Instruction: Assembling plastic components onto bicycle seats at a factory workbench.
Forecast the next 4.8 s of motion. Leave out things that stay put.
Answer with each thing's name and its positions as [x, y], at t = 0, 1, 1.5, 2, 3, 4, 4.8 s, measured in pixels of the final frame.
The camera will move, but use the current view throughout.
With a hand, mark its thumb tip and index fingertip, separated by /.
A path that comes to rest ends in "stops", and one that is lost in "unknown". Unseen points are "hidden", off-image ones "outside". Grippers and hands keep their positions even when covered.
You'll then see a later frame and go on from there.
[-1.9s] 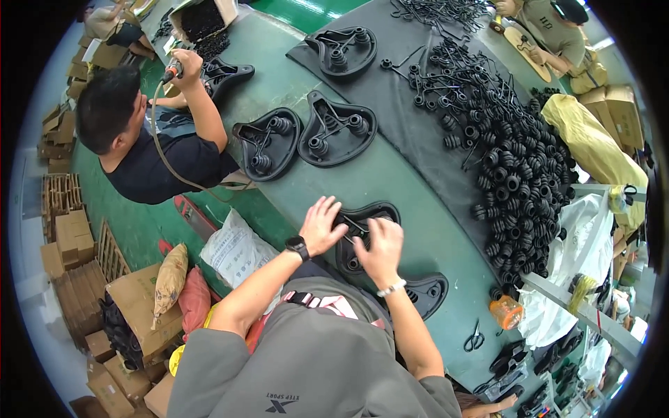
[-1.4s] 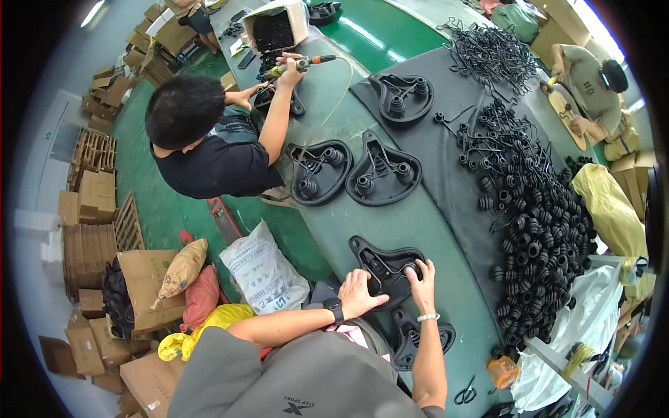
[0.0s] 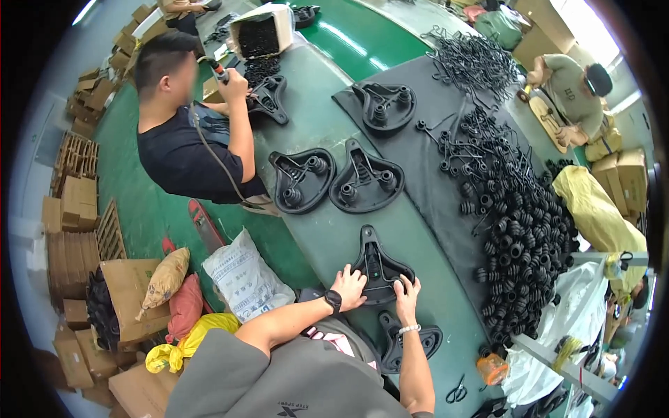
black bicycle seat shell: [378, 270] [397, 256] [346, 146] [320, 115] [275, 105] stops
black bicycle seat shell: [406, 341] [406, 341] [406, 341] [409, 339] [388, 265] [389, 282] [389, 277]
black wire seat rail: [374, 266] [404, 260] [350, 145] [322, 114] [265, 105] hidden hidden
left hand: [363, 297]/[362, 279] [373, 274]/[364, 240] [344, 187]/[337, 177] [313, 132]/[318, 136] [353, 266]/[364, 250] [349, 263]/[369, 246] [414, 267]/[412, 253]
right hand: [396, 283]/[401, 277] [426, 294]/[427, 287] [374, 181]/[390, 194] [392, 326]/[418, 323] [438, 182]/[441, 190] [428, 316]/[453, 306] [449, 270]/[459, 271]

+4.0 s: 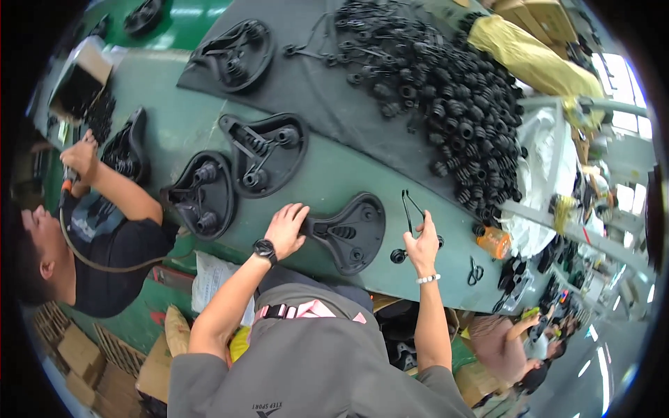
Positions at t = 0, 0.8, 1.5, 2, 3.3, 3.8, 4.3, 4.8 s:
black wire seat rail: [413, 225] [409, 227] [409, 227] [409, 227] [409, 227] [399, 220] [353, 243] [348, 236]
black ribbed plastic spring: hidden [414, 176] [334, 248] [336, 258] [350, 270] [350, 270] [350, 270] hidden
left hand: [300, 236]/[307, 207] [365, 203]/[354, 187] [337, 249]/[320, 224] [343, 261]/[331, 251] [328, 245]/[315, 240] [335, 248]/[322, 246] [310, 231]/[322, 205] [311, 232]/[324, 208]
right hand: [407, 235]/[425, 212] [401, 178]/[411, 172] [462, 167]/[469, 160] [387, 229]/[383, 215] [365, 235]/[367, 217] [398, 228]/[411, 210] [348, 255]/[355, 234] [336, 245]/[344, 221]

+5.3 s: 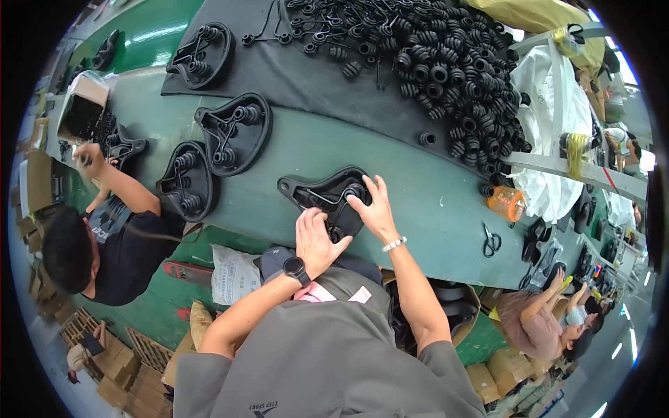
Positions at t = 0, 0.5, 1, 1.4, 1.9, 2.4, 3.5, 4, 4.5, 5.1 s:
black bicycle seat shell: [332, 201] [328, 203] [329, 204] [335, 201] [327, 206] [345, 183] [173, 112] [174, 119] [157, 117] hidden
black wire seat rail: [332, 199] [326, 203] [326, 203] [329, 201] [329, 203] [351, 182] [166, 110] [165, 118] hidden hidden
black ribbed plastic spring: hidden hidden hidden hidden hidden [334, 196] [145, 134] [149, 131] hidden hidden
black ribbed plastic spring: [354, 193] [353, 196] [354, 192] [359, 189] hidden hidden [200, 113] [185, 120] hidden hidden
left hand: [348, 238]/[325, 211] [341, 241]/[325, 223] [348, 245]/[327, 225] [336, 211]/[311, 209] [329, 212]/[305, 199] [247, 335]/[244, 293] [179, 141]/[182, 142] [168, 140]/[173, 141] [142, 136]/[147, 131] [353, 310]/[365, 301]
right hand: [349, 199]/[367, 177] [347, 199]/[351, 184] [351, 193]/[366, 172] [357, 191]/[370, 173] [364, 210]/[370, 199] [382, 203]/[375, 197] [187, 119]/[226, 107] [335, 211]/[335, 212] [352, 275]/[353, 274] [359, 314]/[370, 319]

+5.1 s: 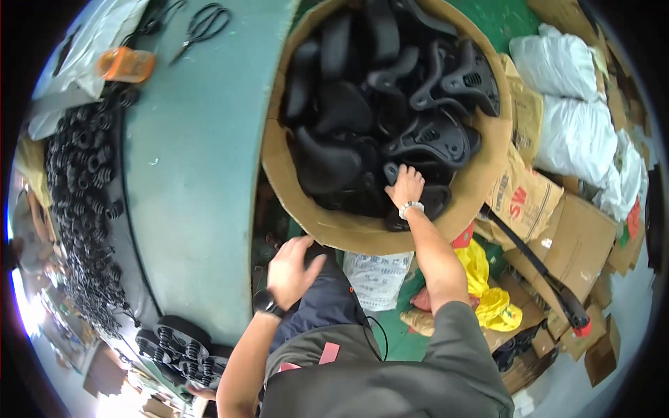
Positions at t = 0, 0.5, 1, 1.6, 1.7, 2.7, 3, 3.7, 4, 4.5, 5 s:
black bicycle seat shell: [418, 199] [291, 220] [218, 307] [220, 313] [226, 303] [235, 290] [232, 295] [200, 330] stops
black bicycle seat shell: [434, 140] [433, 143] [297, 179] [196, 239] stops
black bicycle seat shell: hidden hidden hidden [341, 160] [360, 154] [115, 278] [151, 264] [147, 285] stops
black ribbed plastic spring: hidden hidden hidden hidden hidden hidden hidden [148, 290] [160, 296] [165, 271] [169, 268]
left hand: [320, 262]/[308, 241] [271, 249]/[262, 240] [230, 317]/[239, 313] [238, 320]/[248, 318] [241, 316]/[251, 314] [251, 297]/[262, 295] [249, 304]/[257, 302] [151, 294]/[151, 275] [160, 305]/[159, 289] [164, 267]/[165, 265] [175, 262]/[163, 266]
right hand: [389, 188]/[401, 171] [429, 163]/[440, 147] [331, 235]/[330, 216] [374, 177]/[393, 172] [384, 178]/[404, 175] [139, 308]/[123, 308] [171, 295]/[161, 299] [149, 297]/[140, 294] [87, 217]/[78, 223] [147, 264]/[131, 264] [133, 263]/[118, 259]

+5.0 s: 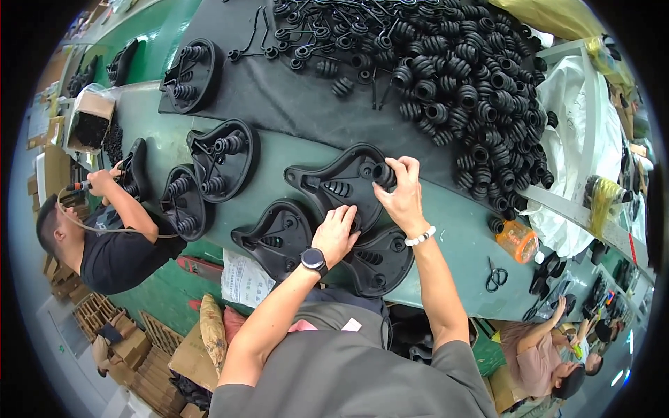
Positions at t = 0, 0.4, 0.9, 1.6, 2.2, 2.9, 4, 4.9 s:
black ribbed plastic spring: [380, 175] [374, 173] [367, 172] stops
black ribbed plastic spring: hidden hidden [378, 160] [286, 243] [284, 256] [282, 271] hidden [295, 261]
black ribbed plastic spring: hidden hidden hidden [385, 144] [290, 226] [284, 228] [284, 228] [295, 220]
left hand: [359, 234]/[353, 207] [354, 237]/[351, 210] [351, 198]/[344, 180] [279, 238]/[283, 229] [303, 274]/[296, 251] [265, 261]/[256, 247] [256, 243]/[257, 219] [305, 225]/[291, 199]
right hand: [375, 184]/[386, 160] [351, 181]/[359, 157] [376, 172]/[382, 148] [378, 152]/[388, 131] [299, 228]/[294, 212] [400, 23]/[415, 9] [278, 251]/[271, 235] [283, 270]/[309, 253]

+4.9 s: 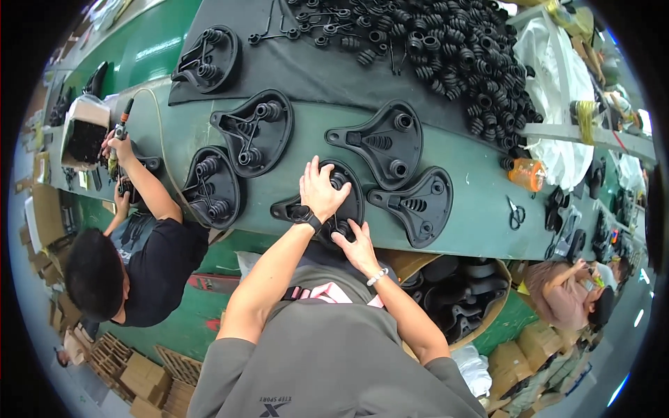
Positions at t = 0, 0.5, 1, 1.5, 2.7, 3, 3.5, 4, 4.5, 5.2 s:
black bicycle seat shell: [324, 204] [324, 203] [334, 204] [330, 198] [175, 122] [175, 126] [190, 112] stops
black bicycle seat shell: [418, 206] [418, 206] [418, 206] [418, 206] [418, 206] [418, 206] [414, 214] [390, 215] [402, 218] [402, 218]
black wire seat rail: [326, 209] [325, 208] [331, 208] [330, 201] [174, 125] [171, 128] [184, 112] [184, 112] hidden hidden
black ribbed plastic spring: [341, 229] [348, 227] [356, 226] [364, 224] [189, 149] [177, 150] hidden hidden hidden hidden
black ribbed plastic spring: [340, 182] [334, 179] [341, 182] [335, 170] [186, 102] [170, 111] [177, 99] hidden hidden hidden
black ribbed plastic spring: hidden hidden hidden hidden hidden hidden hidden [488, 128] [421, 184] [381, 236]
left hand: [349, 187]/[329, 165] [345, 185]/[316, 155] [306, 221]/[301, 187] [304, 230]/[302, 189] [161, 128]/[173, 137] [156, 133]/[173, 133] [170, 129]/[170, 130] [350, 212]/[346, 191] [421, 195]/[430, 178] [377, 230]/[381, 221]
right hand: [332, 238]/[351, 219] [329, 233]/[359, 212] [341, 228]/[365, 200] [352, 225]/[371, 196] [195, 181]/[213, 151] [290, 220]/[298, 211] [446, 206]/[453, 208] [480, 129]/[497, 130] [422, 188]/[416, 183] [419, 201]/[417, 193]

